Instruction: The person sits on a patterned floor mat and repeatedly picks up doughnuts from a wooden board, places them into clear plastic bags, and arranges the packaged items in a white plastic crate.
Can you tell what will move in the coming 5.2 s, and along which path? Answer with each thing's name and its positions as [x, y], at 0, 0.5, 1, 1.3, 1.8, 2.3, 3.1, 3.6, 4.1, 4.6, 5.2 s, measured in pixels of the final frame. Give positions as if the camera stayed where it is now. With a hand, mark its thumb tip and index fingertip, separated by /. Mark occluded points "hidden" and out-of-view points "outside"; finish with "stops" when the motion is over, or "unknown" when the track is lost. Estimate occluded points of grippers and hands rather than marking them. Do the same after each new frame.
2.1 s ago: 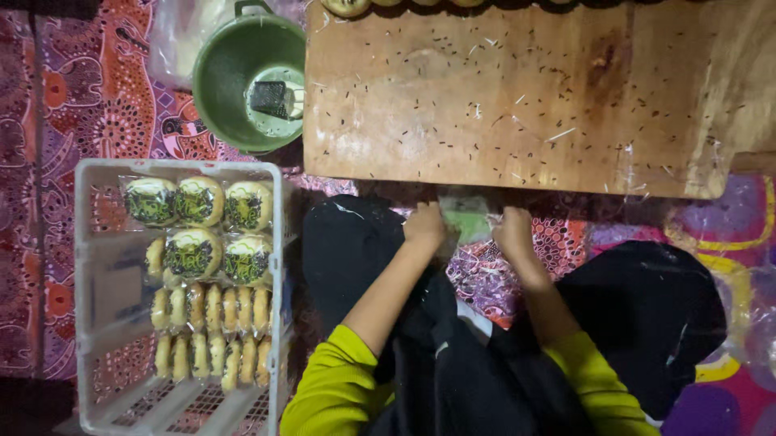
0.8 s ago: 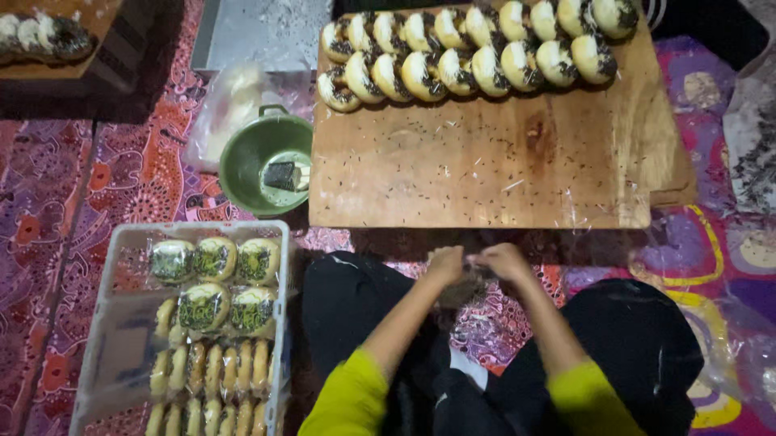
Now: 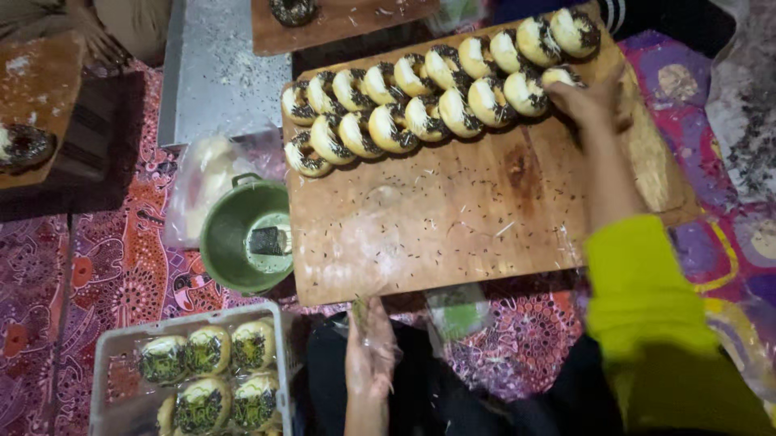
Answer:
chocolate sprinkle doughnut: [561, 84] [579, 181] [466, 345] [445, 331] outside outside [504, 314] [519, 299] stops
chocolate sprinkle doughnut: [526, 92] [526, 92] [526, 92] [526, 92] [526, 92] [526, 92] [526, 92] [526, 92] [526, 92] [558, 188] [517, 409]
clear printed plastic bag: [370, 333] [424, 326] [423, 350] [439, 346] outside outside [503, 314] [519, 299] stops
clear printed plastic bag: hidden hidden hidden hidden hidden hidden hidden [445, 334] [379, 360] [387, 400] [427, 381]
left hand: [348, 314]/[368, 297] [392, 297]/[423, 283] [428, 323]/[430, 301] [446, 325]/[448, 307] [483, 414]/[496, 400] outside/[476, 429] [440, 368]/[421, 333] [429, 335]/[424, 319] [344, 341]/[362, 342] [365, 397]/[379, 373] [403, 336]/[411, 324]
right hand: [554, 84]/[634, 58] [554, 207]/[641, 146] [470, 382]/[538, 293] [483, 389]/[533, 331] [519, 408]/[505, 388] outside [512, 312]/[516, 309] [434, 322]/[437, 312] [505, 195]/[532, 171] [554, 218]/[612, 152] [515, 418]/[607, 348]

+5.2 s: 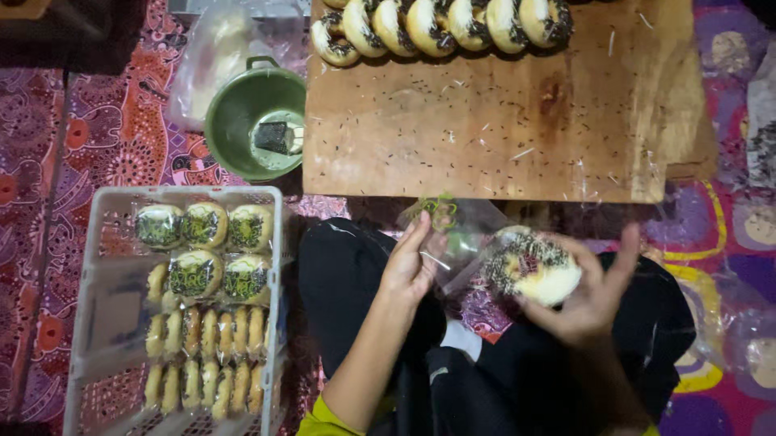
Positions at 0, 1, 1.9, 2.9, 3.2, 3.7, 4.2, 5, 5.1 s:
chocolate sprinkle doughnut: [533, 266] [497, 249] [480, 339] [517, 225] [539, 219] stops
clear printed plastic bag: [451, 236] [499, 260] [475, 345] [517, 225] [539, 219] stops
clear printed plastic bag: hidden hidden hidden hidden hidden hidden [448, 247] [472, 268] [468, 271]
stack of green-printed plastic bags: [460, 239] [460, 239] [460, 239] [460, 239] [453, 256] [460, 250] [457, 246] stops
left hand: [424, 216]/[432, 210] [488, 255]/[478, 233] [442, 303]/[488, 286] [445, 275]/[435, 241] [440, 254]/[431, 225] [441, 262]/[431, 232] [430, 237]/[415, 215] [437, 234]/[455, 229] [438, 235]/[456, 230]
right hand: [520, 290]/[633, 229] [529, 283]/[550, 255] [494, 354]/[479, 317] [533, 236]/[543, 229] [456, 230]/[458, 215] [440, 235]/[445, 209] [462, 230]/[468, 232] [506, 284]/[489, 264] [520, 285]/[516, 261]

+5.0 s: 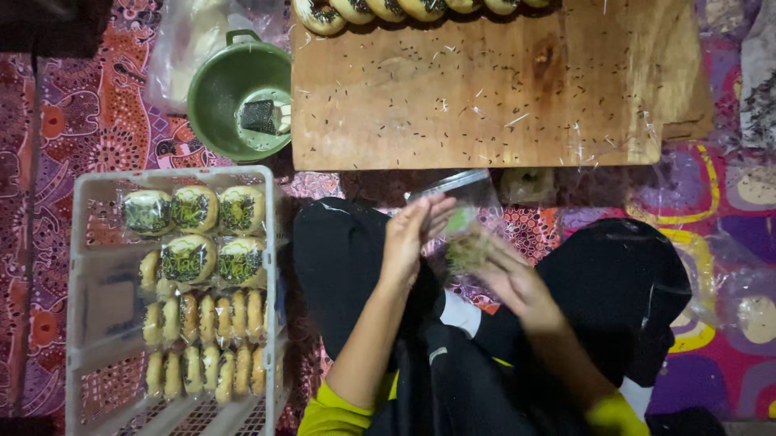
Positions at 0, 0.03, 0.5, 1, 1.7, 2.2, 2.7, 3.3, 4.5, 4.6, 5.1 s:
chocolate sprinkle doughnut: [537, 2] [537, 2] [537, 2] [537, 2] [539, 66] [441, 189] [413, 198] [484, 328] [378, 288] [434, 251] [527, 194]
clear printed plastic bag: [458, 236] [454, 239] [453, 257] [330, 205] [363, 190] [400, 181] [413, 198] [484, 326] [378, 288] [434, 252] [527, 194]
left hand: [422, 204]/[440, 198] [423, 205]/[440, 199] [442, 227]/[464, 219] [300, 190]/[314, 172] [323, 180]/[342, 162] [353, 178]/[375, 149] [426, 192]/[431, 183] [466, 293]/[472, 282] [361, 306]/[360, 298] [405, 303]/[394, 272] [421, 239]/[413, 211]
right hand: [493, 250]/[476, 232] [507, 249]/[501, 226] [449, 272]/[453, 257] [521, 18]/[540, 2] [520, 101]/[607, 36] [438, 227]/[535, 146] [452, 236]/[488, 186] [496, 279]/[496, 265] [403, 274]/[402, 257] [452, 247]/[452, 232] [425, 207]/[425, 193]

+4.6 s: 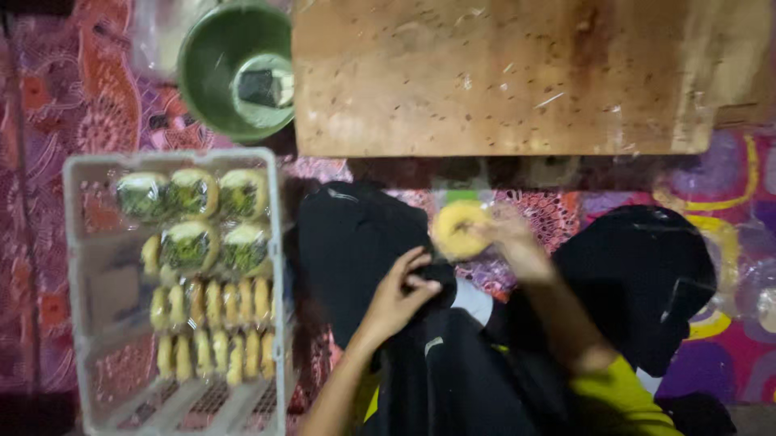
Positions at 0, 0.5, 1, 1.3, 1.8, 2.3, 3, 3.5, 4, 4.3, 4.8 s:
chocolate sprinkle doughnut: [462, 230] [571, 176] stops
clear printed plastic bag: [462, 230] [571, 176] stops
clear printed plastic bag: hidden hidden hidden hidden hidden hidden [452, 250] [467, 222] [460, 209] [350, 194] [342, 193]
stack of green-printed plastic bags: [462, 197] [462, 197] [469, 194] [477, 207] [477, 215] [479, 211] stops
left hand: [430, 288]/[419, 252] [443, 207]/[436, 176] [458, 200]/[442, 183] [455, 173]/[450, 183] [453, 203]/[447, 186] [461, 207]/[451, 182] [447, 197]/[456, 207] [469, 220]/[446, 189] [459, 205]/[428, 182] [335, 167]/[354, 159] [322, 155]/[349, 144]
right hand: [482, 226]/[482, 207] [451, 173]/[452, 158] [476, 187]/[483, 178] [498, 186]/[492, 185] [462, 188]/[464, 175] [465, 192]/[470, 188] [689, 256]/[685, 256] [471, 189]/[473, 173] [480, 207]/[470, 186] outside [579, 84]/outside

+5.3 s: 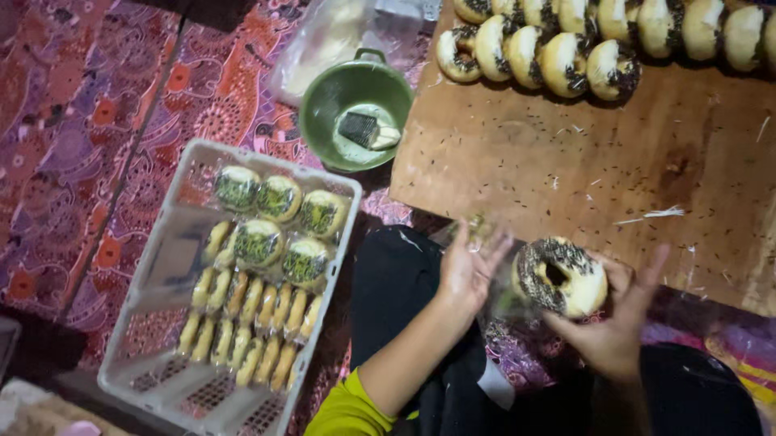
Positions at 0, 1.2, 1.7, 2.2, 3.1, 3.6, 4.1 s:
chocolate sprinkle doughnut: [559, 279] [535, 337] [532, 360] [529, 388] [411, 327] [469, 340] [630, 315]
clear printed plastic bag: [485, 252] [527, 323] [527, 352] [527, 386] [411, 326] [472, 339] [632, 315]
left hand: [460, 219]/[488, 219] [540, 357]/[531, 301] [547, 408]/[551, 387] [466, 362]/[525, 343] [383, 337]/[387, 346] [442, 345]/[443, 336] [611, 299]/[602, 299]
right hand: [548, 317]/[668, 257] [561, 348]/[558, 333] [533, 334]/[536, 314] [525, 399]/[522, 369] [445, 330]/[441, 334] [489, 350]/[489, 334] [653, 313]/[646, 303]

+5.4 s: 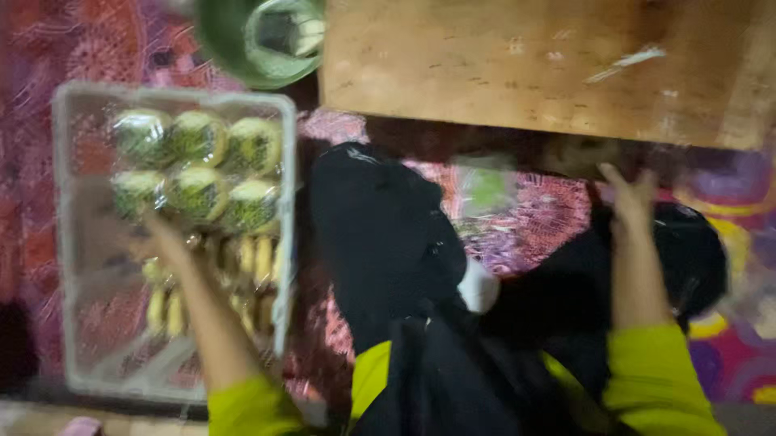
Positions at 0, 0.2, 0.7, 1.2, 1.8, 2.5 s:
chocolate sprinkle doughnut: [580, 157] [588, 162] [379, 293] [246, 252] [241, 253] [259, 337]
clear printed plastic bag: [580, 157] [588, 162] [379, 293] [246, 252] [241, 253] [259, 337]
left hand: [150, 203]/[122, 228] [206, 232]/[173, 233] [366, 275]/[380, 245] [231, 252]/[214, 249] [247, 282]/[190, 268] [462, 230]/[474, 194]
right hand: [605, 173]/[628, 164] [585, 166]/[598, 172] [421, 307]/[404, 294] [443, 285]/[439, 263] [518, 267]/[520, 247] [472, 233]/[480, 221]

